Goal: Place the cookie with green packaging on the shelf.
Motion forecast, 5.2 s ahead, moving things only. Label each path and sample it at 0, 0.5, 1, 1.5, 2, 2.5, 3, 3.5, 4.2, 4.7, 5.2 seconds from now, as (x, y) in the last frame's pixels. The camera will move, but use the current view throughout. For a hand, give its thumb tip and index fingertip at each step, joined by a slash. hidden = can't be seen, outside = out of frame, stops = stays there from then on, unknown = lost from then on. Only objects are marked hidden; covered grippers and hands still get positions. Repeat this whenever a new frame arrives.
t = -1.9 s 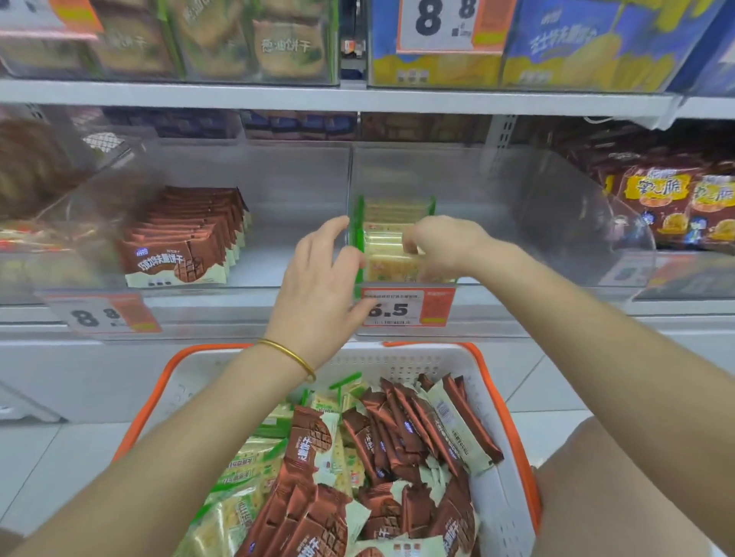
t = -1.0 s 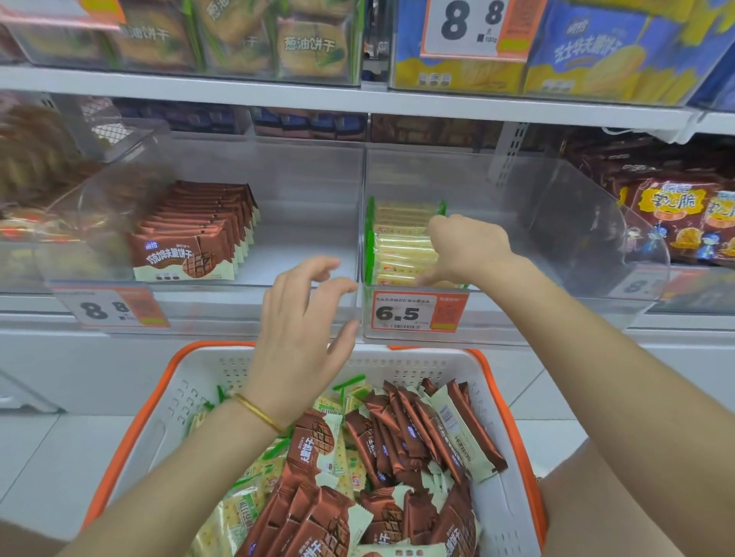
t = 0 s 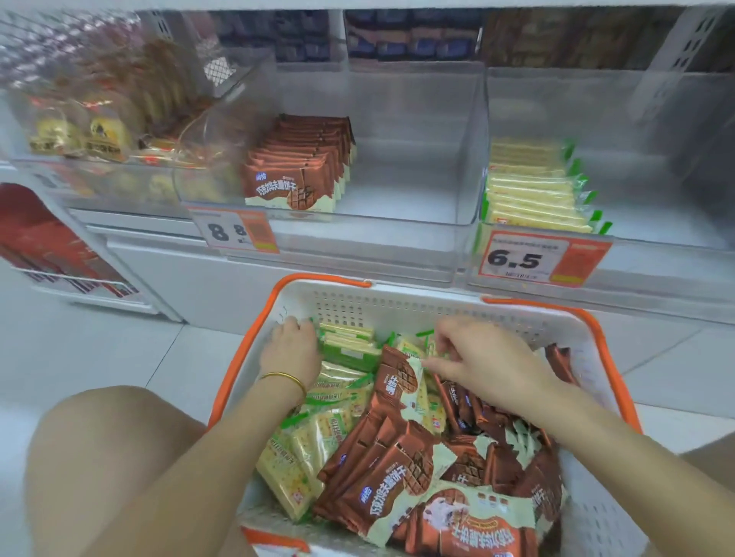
green-edged cracker packet: (310, 339) (307, 338) (405, 352) (499, 304) (609, 164) (539, 224) (541, 228) (541, 228) (541, 228) (541, 228) hidden
green-edged cracker packet: (325, 436) (325, 436) (325, 436) (325, 436) (325, 436) (325, 436) (325, 436) (320, 443) (392, 341) (635, 133) (577, 225)
left hand: (305, 341)/(305, 331) (291, 347)/(292, 338) (393, 350)/(409, 338) (467, 291)/(500, 272) (566, 153)/(592, 130) (494, 206)/(513, 200) (424, 248)/(443, 234) (342, 409)/(319, 399) (396, 323)/(394, 291) (612, 142)/(620, 101) (563, 214)/(576, 204)
right hand: (418, 359)/(441, 350) (433, 354)/(448, 353) (443, 318)/(413, 346) (520, 286)/(512, 246) (633, 161)/(649, 134) (574, 226)/(573, 217) (578, 202)/(603, 190) (417, 380)/(423, 371) (404, 328)/(400, 269) outside/(703, 104) (607, 248)/(597, 246)

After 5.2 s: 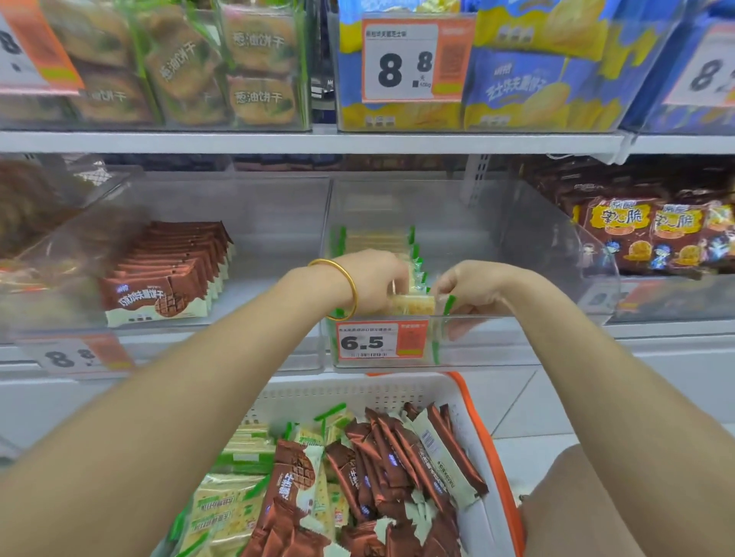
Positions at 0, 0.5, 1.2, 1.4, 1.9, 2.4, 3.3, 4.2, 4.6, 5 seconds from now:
green-edged cracker packet: (407, 307) (403, 316) (389, 317) (389, 317) (389, 317) (389, 317) (389, 317) hidden hidden hidden
green-edged cracker packet: outside outside outside outside outside (243, 428) (417, 281) (430, 270) (448, 283) (459, 288)
left hand: (395, 299)/(406, 287) (355, 298)/(383, 312) (194, 436)/(231, 430) (187, 486)/(202, 481) (211, 551)/(205, 523) (255, 379)/(259, 369) (408, 283)/(417, 258) (403, 297)/(375, 321) (413, 294)/(386, 320) (424, 283)/(382, 339)
right hand: (439, 318)/(430, 319) (425, 306)/(431, 312) (303, 433)/(305, 440) (312, 449)/(311, 452) (323, 448)/(318, 450) (303, 399)/(293, 392) (440, 273)/(439, 248) (460, 266)/(462, 259) (483, 269)/(477, 258) (493, 273)/(485, 262)

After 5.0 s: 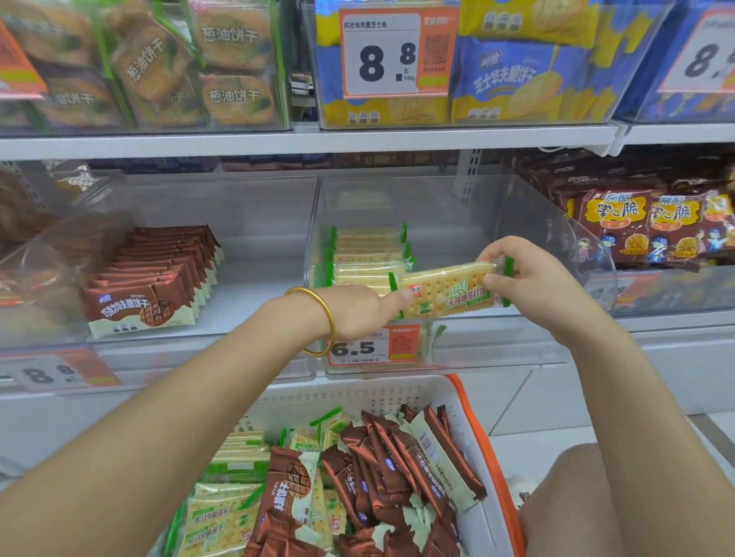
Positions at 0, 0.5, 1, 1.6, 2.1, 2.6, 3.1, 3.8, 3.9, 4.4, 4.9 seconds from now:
green-edged cracker packet: (450, 291) (422, 302) (402, 312) (397, 314) (394, 318) (394, 318) (389, 317) (387, 319) (387, 318) (370, 315) (370, 315)
brown chocolate waffle cookie packet: (292, 482) (292, 482) (292, 482) (292, 482) (292, 482) (292, 482) (292, 482) (292, 482) (292, 482) (292, 482) (316, 474)
left hand: (415, 286)/(373, 344) (407, 276)/(381, 322) (375, 299)/(388, 298) (357, 300)/(388, 300) (346, 304)/(388, 303) (345, 306)/(391, 310) (341, 311)/(374, 323) (343, 307)/(349, 325) (340, 309)/(347, 325) (242, 408)/(282, 413) (316, 487)/(287, 509)
right hand: (486, 273)/(478, 262) (457, 291)/(441, 281) (419, 295)/(419, 306) (413, 307)/(432, 309) (409, 315)/(434, 315) (409, 318)/(432, 325) (404, 331)/(419, 327) (404, 340)/(420, 333) (404, 345)/(422, 333) (338, 385)/(350, 379) (334, 477)/(332, 468)

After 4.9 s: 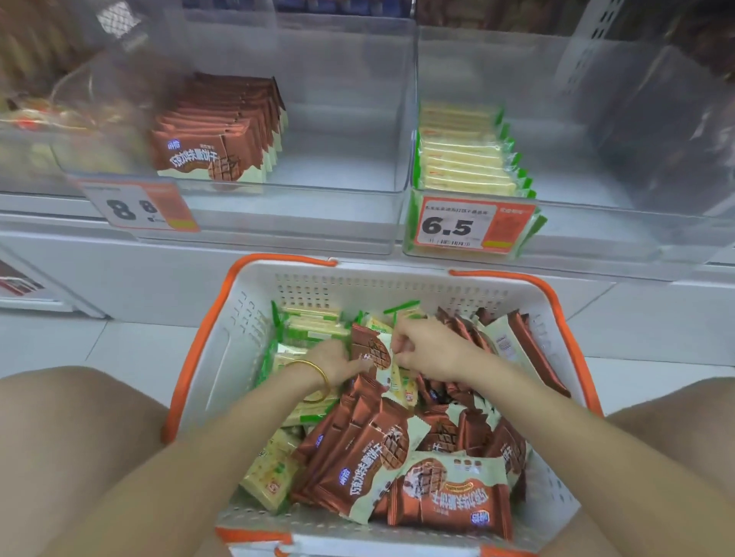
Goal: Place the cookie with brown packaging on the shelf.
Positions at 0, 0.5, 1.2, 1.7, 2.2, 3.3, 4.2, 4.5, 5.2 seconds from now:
brown chocolate waffle cookie packet: (372, 351) (335, 345) (197, 152) (191, 165) (195, 149) (195, 149) (195, 149) hidden hidden
brown chocolate waffle cookie packet: (373, 462) (373, 462) (373, 462) (373, 462) (373, 462) (342, 409) (177, 151) (183, 163) (191, 170)
left hand: (372, 362)/(347, 374) (328, 340)/(324, 328) (160, 185)/(167, 166) (176, 223)/(185, 178) (162, 211)/(167, 172) (334, 407)/(331, 388) (186, 193)/(168, 172) (190, 206)/(168, 171) (188, 203)/(167, 168)
right hand: (395, 354)/(393, 347) (351, 325)/(353, 264) (209, 145)/(212, 128) (202, 148)/(210, 117) (200, 135)/(219, 85) (352, 377)/(357, 371) (194, 153)/(195, 130) (197, 163)/(202, 130) (192, 155)/(199, 111)

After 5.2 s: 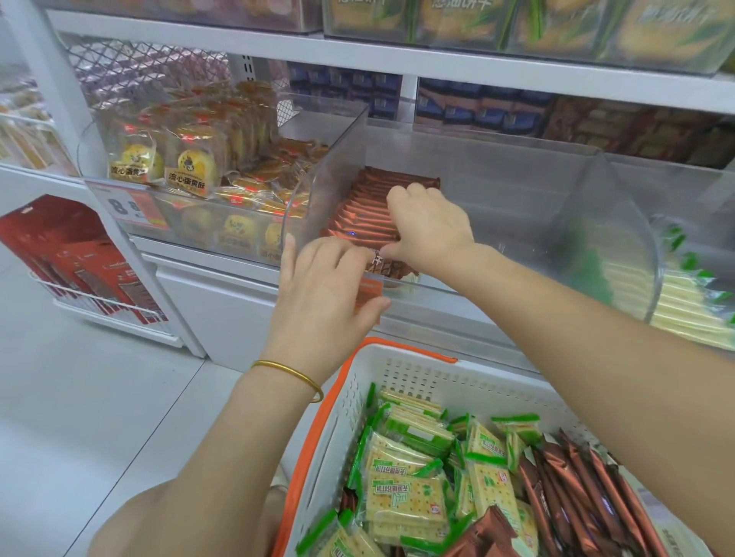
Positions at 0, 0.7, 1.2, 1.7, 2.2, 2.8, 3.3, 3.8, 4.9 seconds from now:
brown chocolate waffle cookie packet: hidden outside (514, 508) (435, 199) (360, 252) (371, 259) (371, 259) (371, 259) hidden
brown chocolate waffle cookie packet: hidden hidden outside outside outside outside outside (478, 540) (372, 265)
left hand: (386, 298)/(370, 262) (481, 470)/(479, 447) (487, 484)/(488, 471) (359, 241)/(344, 202) (372, 294)/(369, 282) (370, 298)/(373, 273) (460, 426)/(461, 412) (474, 469)/(463, 463) (367, 264)/(361, 272)
right hand: (376, 246)/(392, 208) outside/(487, 534) (546, 473)/(559, 469) (453, 211)/(459, 193) (381, 252)/(387, 242) (379, 256)/(408, 213) (485, 541)/(479, 511) (491, 484)/(496, 498) (372, 261)/(383, 250)

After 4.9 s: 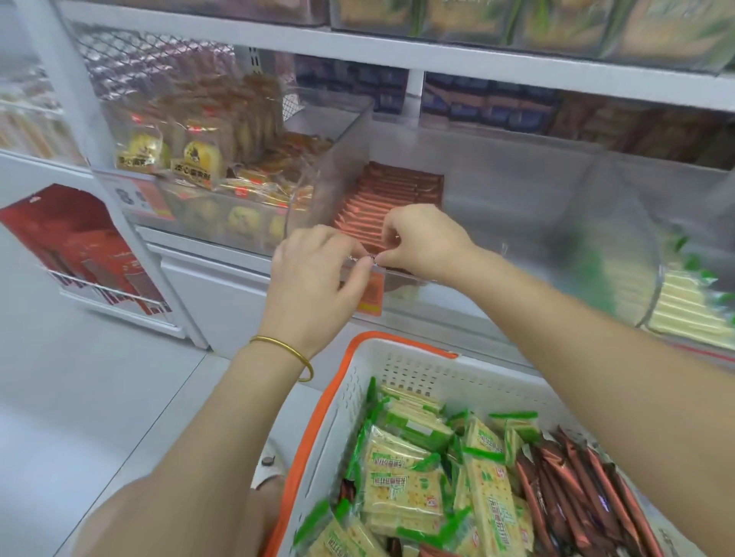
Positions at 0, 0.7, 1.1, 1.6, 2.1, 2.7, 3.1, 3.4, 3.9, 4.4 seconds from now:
brown chocolate waffle cookie packet: outside outside outside outside (481, 468) (380, 250) (365, 261) (371, 263) stops
left hand: (369, 256)/(363, 265) (349, 256)/(347, 256) (456, 404)/(441, 402) (448, 464)/(440, 450) (452, 457)/(440, 440) (361, 255)/(336, 232) (356, 269)/(335, 244) (354, 273)/(337, 242) (470, 468)/(469, 456) (485, 488)/(487, 474)
right hand: (375, 254)/(385, 244) (370, 252)/(393, 220) (464, 456)/(481, 451) outside/(436, 543) (506, 438)/(492, 416) (382, 238)/(383, 221) (369, 250)/(373, 234) (369, 249)/(387, 225) (496, 550)/(495, 538) outside

